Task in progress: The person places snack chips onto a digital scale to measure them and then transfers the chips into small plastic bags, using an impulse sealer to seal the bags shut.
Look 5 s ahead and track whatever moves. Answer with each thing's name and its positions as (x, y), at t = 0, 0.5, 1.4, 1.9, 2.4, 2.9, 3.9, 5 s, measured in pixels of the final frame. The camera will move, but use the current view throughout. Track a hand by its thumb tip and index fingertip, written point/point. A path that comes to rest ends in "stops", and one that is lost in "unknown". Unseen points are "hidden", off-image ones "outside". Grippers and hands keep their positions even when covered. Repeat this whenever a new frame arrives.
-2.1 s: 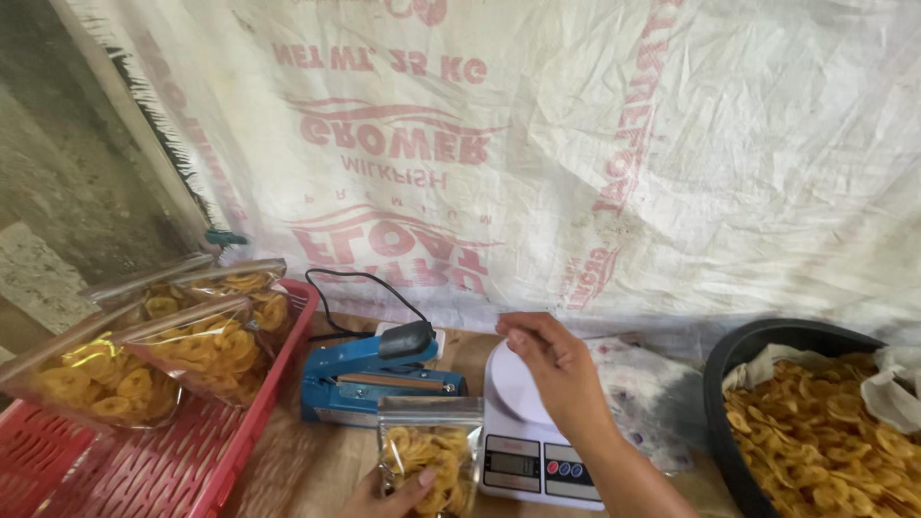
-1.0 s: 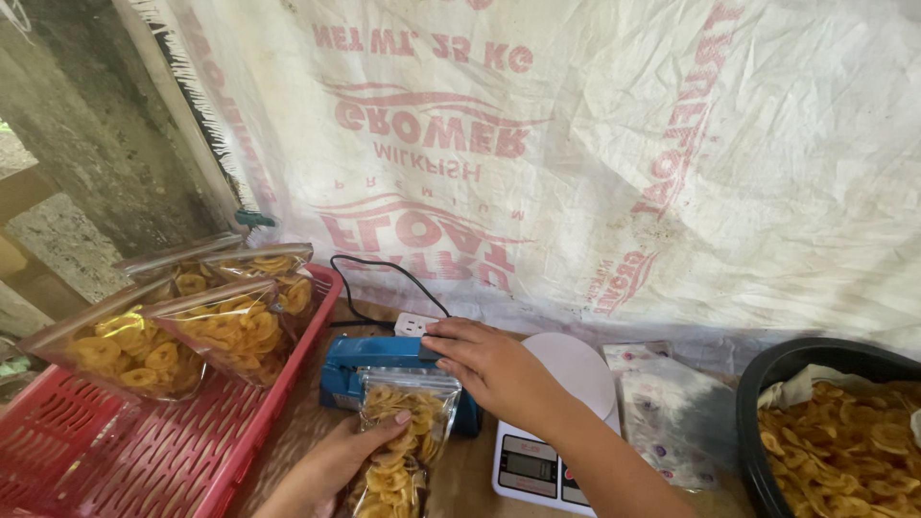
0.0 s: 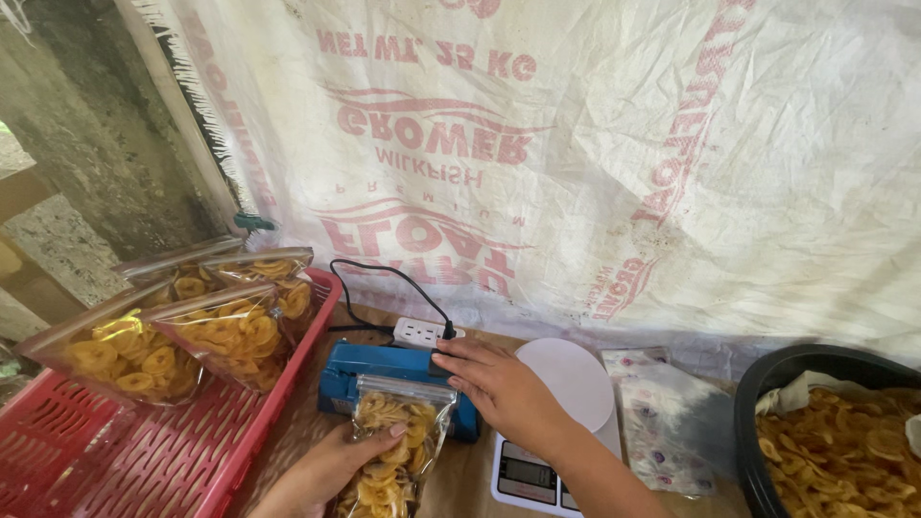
clear zip pouch of banana chips: (393, 449) (396, 445) (397, 446) (396, 447) (396, 447) (396, 450) (187, 467) (170, 354)
left hand: (397, 429)/(407, 428) (394, 433)/(395, 427) (378, 455)/(384, 435) (370, 461)/(371, 445) (383, 453)/(380, 443) (383, 457)/(358, 442) (221, 453)/(197, 423) (188, 404)/(164, 357)
right hand: (451, 384)/(434, 359) (449, 383)/(436, 359) (449, 383)/(439, 363) (448, 384)/(440, 364) (448, 379)/(437, 361) (442, 380)/(432, 358) (488, 433)/(475, 402) (532, 386)/(515, 379)

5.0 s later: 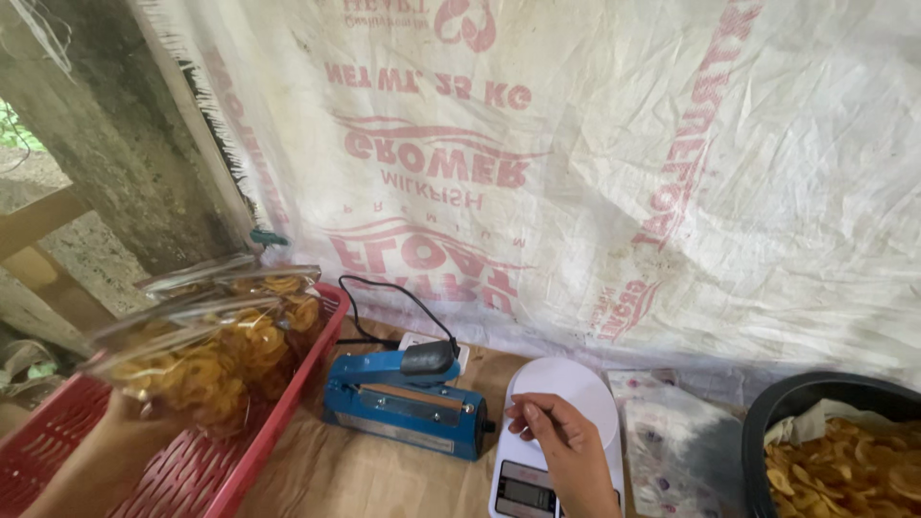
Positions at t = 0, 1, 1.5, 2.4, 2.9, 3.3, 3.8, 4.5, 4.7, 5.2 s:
clear zip pouch of banana chips: (180, 367) (192, 323) (191, 318) (197, 343) stops
small clear plastic bag: hidden hidden hidden hidden (672, 451) (675, 446) (642, 402) (572, 408) (567, 422) (566, 433)
left hand: (197, 416)/(177, 369) (257, 363)/(196, 336) (261, 360)/(154, 323) (184, 368)/(173, 365) (366, 455)/(288, 419) (580, 447)/(578, 397) (586, 423)/(597, 409) (546, 399)/(540, 420) (555, 409)/(531, 431) (572, 425)/(539, 448)
right hand: (531, 410)/(515, 403) (526, 412)/(512, 405) (524, 414)/(508, 409) (753, 436)/(764, 394) (676, 477)/(686, 453) (670, 466)/(671, 450) (694, 402)/(667, 394) (641, 412)/(626, 403) (571, 445)/(601, 421) (593, 451)/(582, 425)

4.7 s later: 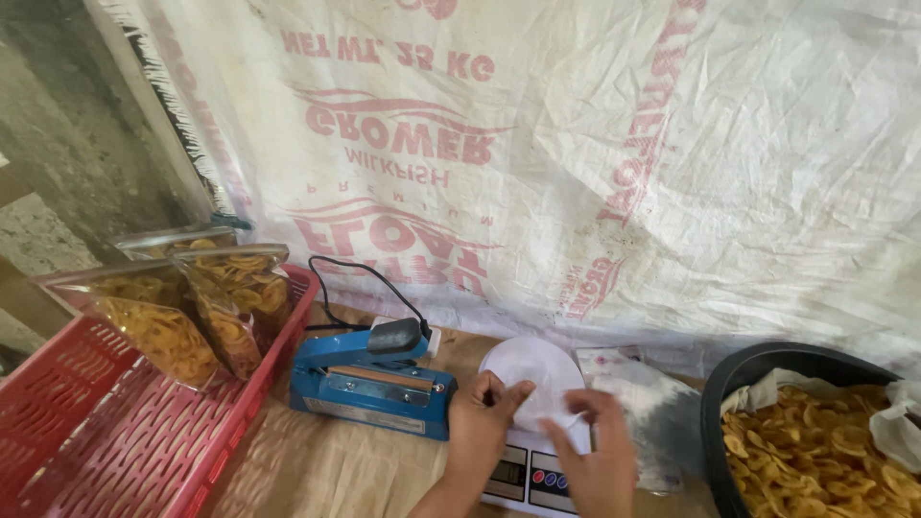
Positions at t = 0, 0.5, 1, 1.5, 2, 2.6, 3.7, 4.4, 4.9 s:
small clear plastic bag: (541, 400) (540, 411) (549, 406) (576, 415) (571, 408) (592, 391) (601, 396) (590, 388) (587, 380)
left hand: (530, 388)/(506, 410) (545, 403)/(514, 426) (545, 411)/(531, 395) (549, 427)/(563, 391) (542, 411)/(543, 374) (585, 389)/(590, 358) (606, 404)/(605, 372) (585, 382)/(582, 349) (587, 374)/(586, 342)
right hand: (544, 422)/(574, 398) (565, 427)/(556, 403) (576, 423)/(563, 385) (602, 430)/(585, 397) outside/(820, 487) (831, 483)/(822, 457) (629, 396)/(602, 360) (654, 362)/(654, 352) (772, 486)/(761, 446)

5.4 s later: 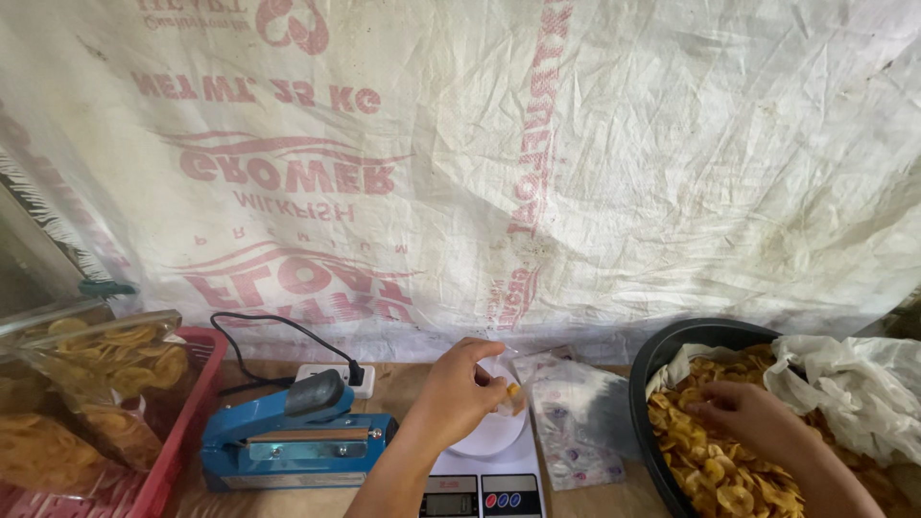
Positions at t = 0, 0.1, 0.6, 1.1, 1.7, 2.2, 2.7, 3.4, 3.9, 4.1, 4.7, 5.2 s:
small clear plastic bag: (508, 388) (510, 392) (507, 389) (501, 375) (491, 369) (492, 371) (493, 371) (493, 372) (514, 386) (510, 386) (502, 377) (503, 392)
left hand: (505, 383)/(502, 351) (504, 383)/(501, 353) (507, 386)/(502, 352) (499, 375)/(490, 343) (488, 366)/(483, 334) (488, 367)/(483, 334) (489, 366)/(484, 334) (488, 369)/(484, 335) (513, 385)/(505, 351) (508, 383)/(501, 352) (499, 371)/(493, 340) (478, 383)/(490, 364)
right hand: (687, 404)/(693, 411) (690, 397)/(694, 397) (647, 354)/(634, 353) (540, 348)/(531, 327) (722, 473)/(719, 443) (701, 483)/(681, 441) (705, 487)/(690, 429) (701, 439)/(699, 418) (538, 371)/(527, 357) (520, 371)/(515, 360) (526, 361)/(511, 354) (538, 368)/(532, 369)

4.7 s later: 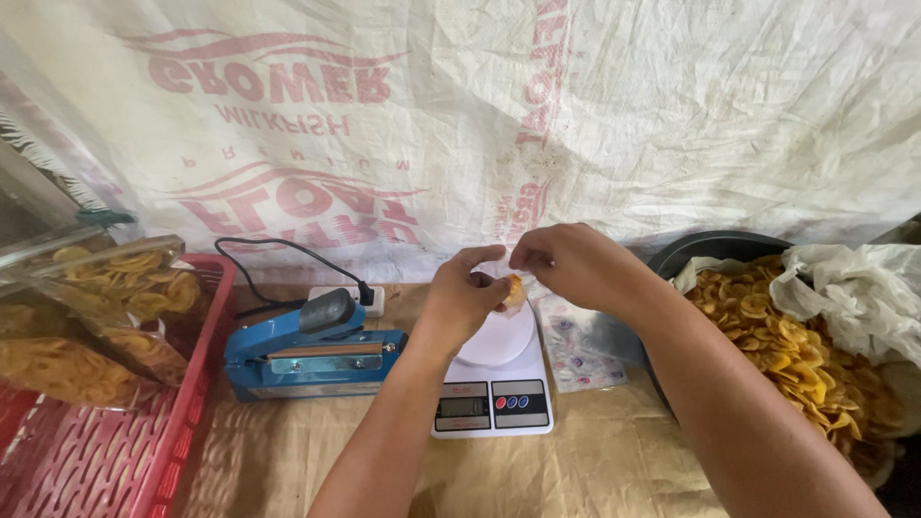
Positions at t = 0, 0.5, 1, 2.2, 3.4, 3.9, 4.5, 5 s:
small clear plastic bag: (511, 289) (512, 303) (508, 290) (491, 312) (493, 314) (499, 314) stops
left hand: (507, 283)/(502, 253) (487, 295)/(499, 277) (490, 268)/(488, 263) (438, 305)/(453, 306) (462, 337)/(487, 331) (461, 336)/(487, 330) (476, 351)/(502, 347) (483, 371)/(508, 351)
right hand: (535, 272)/(521, 266) (548, 278)/(541, 280) (547, 270)/(538, 266) (741, 328)/(740, 312) (684, 348)/(687, 312) (706, 332)/(695, 307) (705, 336)/(695, 319) (640, 347)/(626, 325)

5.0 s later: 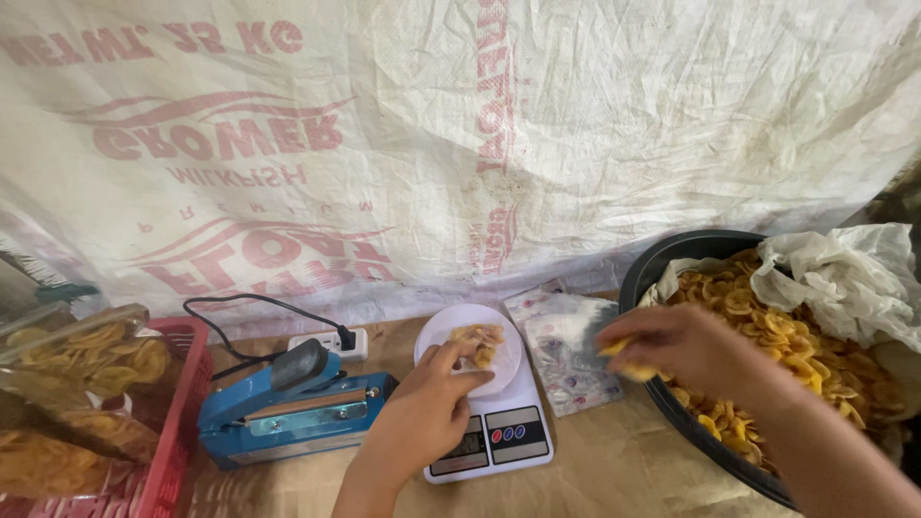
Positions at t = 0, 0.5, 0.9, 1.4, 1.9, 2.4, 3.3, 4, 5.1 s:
small clear plastic bag: (476, 345) (467, 350) (474, 346) (471, 344) (463, 356) (460, 355) (458, 364) (458, 339) (458, 343)
handful of banana chips: (629, 360) (598, 336) (680, 326) (695, 340) (469, 369) (438, 323) hidden hidden hidden
left hand: (462, 404)/(485, 380) (471, 386)/(461, 351) (460, 360)/(464, 346) (454, 372)/(473, 354) (459, 372)/(472, 342) (458, 357)/(458, 341) (431, 360)/(444, 332) (425, 344)/(431, 327) (442, 362)/(440, 338)
right hand: (615, 359)/(600, 338) (590, 333)/(582, 317) (679, 320)/(676, 317) (692, 344)/(693, 333) (475, 387)/(460, 371) (446, 336)/(438, 322) (504, 349)/(501, 346) (523, 367)/(497, 358) (489, 378)/(471, 364)

